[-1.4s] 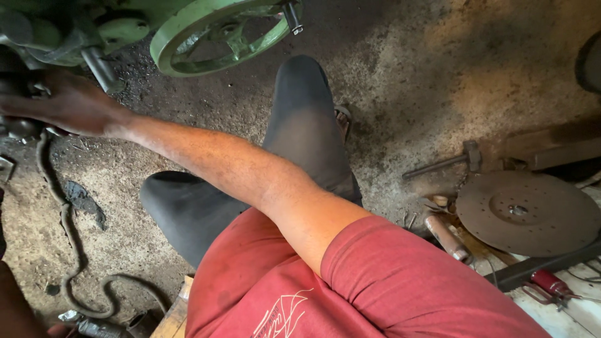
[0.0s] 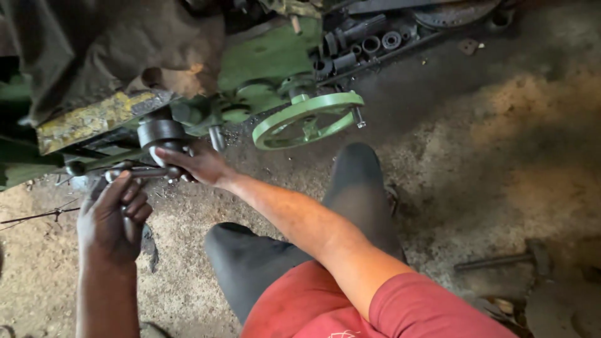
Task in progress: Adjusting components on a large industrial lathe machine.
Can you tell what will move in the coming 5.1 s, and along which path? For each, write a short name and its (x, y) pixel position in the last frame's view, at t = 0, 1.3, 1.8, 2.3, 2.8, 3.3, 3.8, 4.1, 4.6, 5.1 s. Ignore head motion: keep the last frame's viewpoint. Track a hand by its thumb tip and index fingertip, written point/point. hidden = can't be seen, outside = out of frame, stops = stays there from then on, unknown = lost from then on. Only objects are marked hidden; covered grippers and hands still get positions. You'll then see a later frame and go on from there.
steel cross-slide crank handle with dial: (161, 167) (136, 141) (131, 142) (132, 141) (138, 153) (139, 173) (195, 140) (198, 131) (187, 132) (184, 133)
right hand: (163, 156)/(166, 149) (140, 132)/(131, 106) (132, 142)/(118, 119) (136, 143)/(120, 127) (148, 137)/(149, 126) (131, 150)/(143, 163) (186, 122)/(195, 131) (187, 113)/(186, 123) stops

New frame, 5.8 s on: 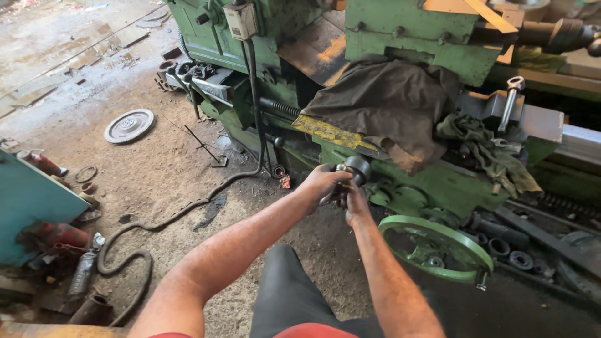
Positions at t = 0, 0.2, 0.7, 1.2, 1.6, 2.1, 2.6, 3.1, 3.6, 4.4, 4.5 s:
left hand: (349, 174)/(350, 175) (350, 173)/(353, 172) (335, 160)/(346, 168) (341, 180)/(350, 179) (350, 191)/(354, 191) (345, 191)/(350, 188) (344, 189)/(352, 183) (346, 190)/(353, 186) (346, 191)/(354, 185) (345, 190)/(350, 191) (344, 190)/(349, 191)
right hand: (348, 174)/(339, 179) (350, 172)/(342, 181) (355, 174)/(346, 183) (331, 182)/(325, 174) (323, 178)/(327, 177) (328, 181)/(325, 174) (331, 173)/(329, 170) (334, 178)/(330, 171) (336, 175)/(332, 172) stops

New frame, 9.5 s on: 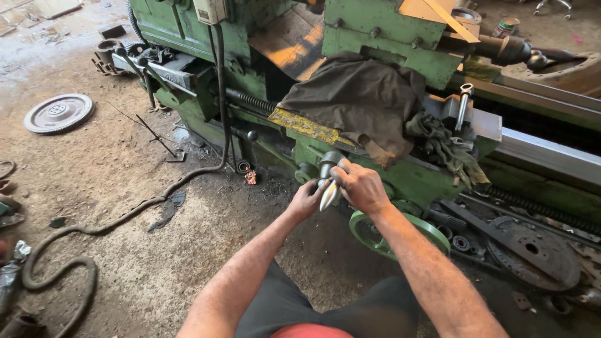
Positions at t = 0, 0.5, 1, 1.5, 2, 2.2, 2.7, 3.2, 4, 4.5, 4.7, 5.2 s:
right hand: (337, 183)/(338, 175) (338, 186)/(338, 176) (339, 187)/(338, 177) (340, 186)/(337, 175) (338, 191)/(333, 175) (343, 179)/(340, 173) (331, 181)/(323, 188) (333, 177)/(327, 184) stops

